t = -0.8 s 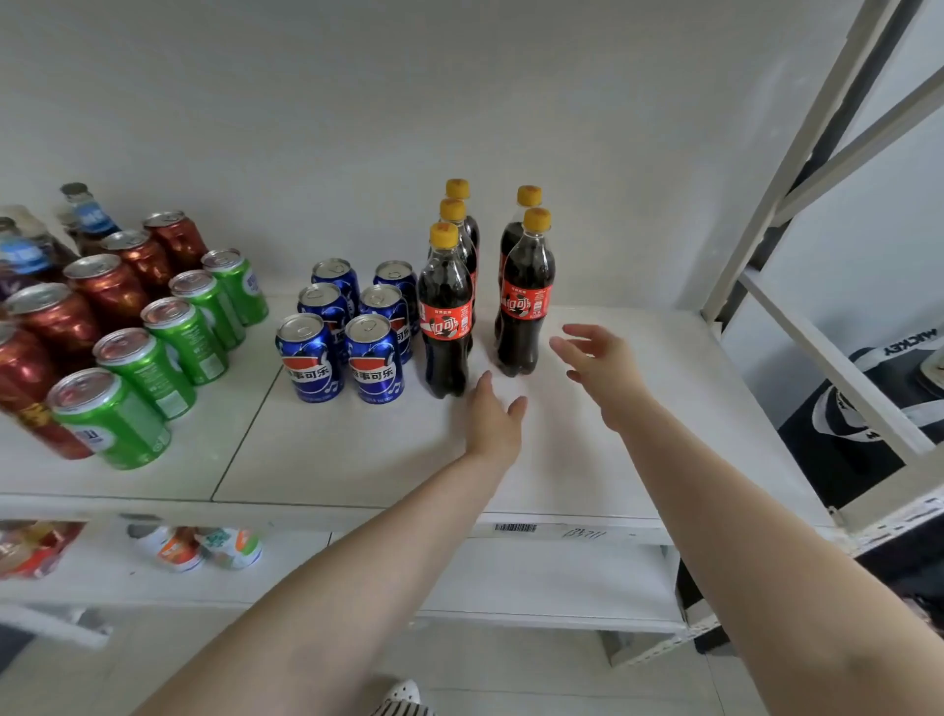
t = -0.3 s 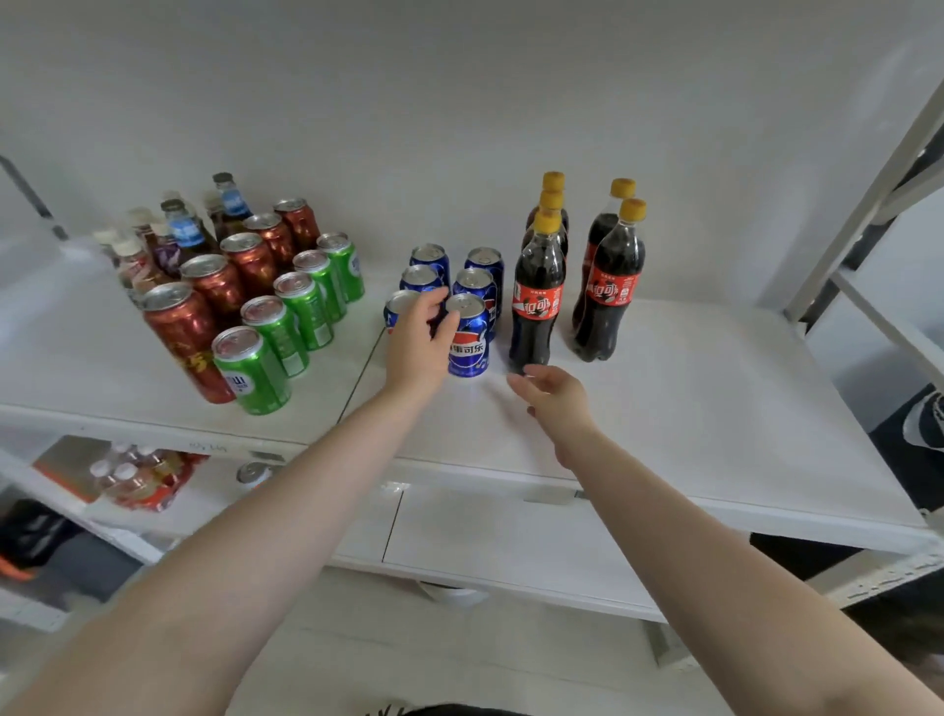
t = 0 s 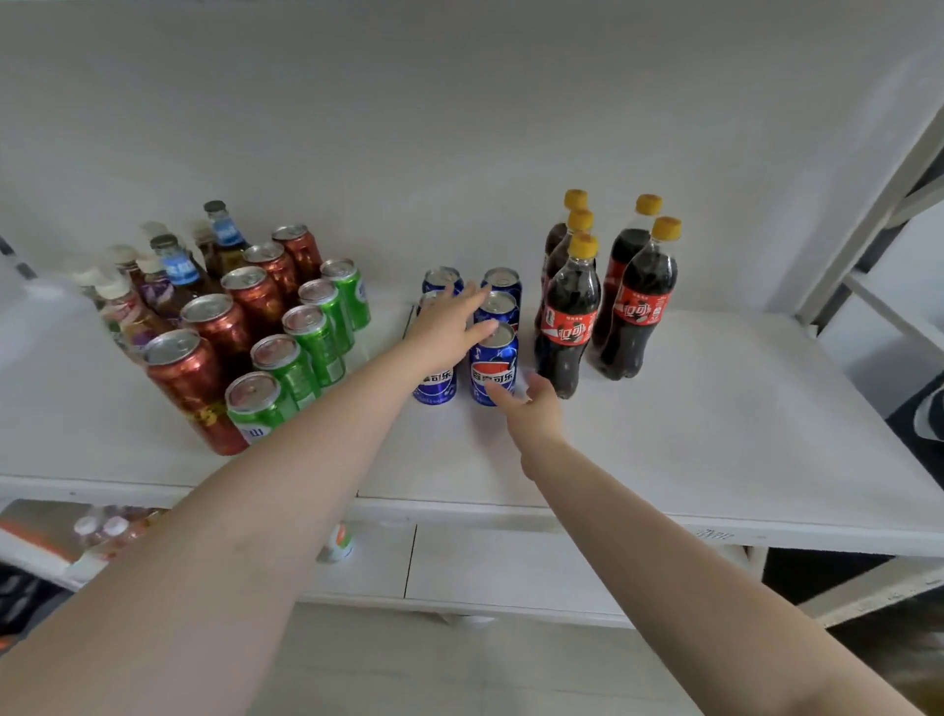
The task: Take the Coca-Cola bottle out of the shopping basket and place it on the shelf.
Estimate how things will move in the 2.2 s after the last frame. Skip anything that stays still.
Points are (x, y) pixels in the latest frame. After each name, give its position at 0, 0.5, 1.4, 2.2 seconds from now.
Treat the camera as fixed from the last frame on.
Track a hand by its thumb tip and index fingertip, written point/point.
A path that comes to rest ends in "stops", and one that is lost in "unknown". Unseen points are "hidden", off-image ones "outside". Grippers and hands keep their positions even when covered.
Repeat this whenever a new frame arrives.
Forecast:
blue Pepsi can: (434, 372) (434, 372) (428, 359) (429, 352)
left hand: (494, 317)/(487, 281) (489, 322)/(492, 295) (431, 325)/(437, 290) (432, 318)/(435, 287)
right hand: (490, 380)/(528, 372) (473, 359)/(504, 352) (414, 373)/(447, 367) (412, 361)/(450, 360)

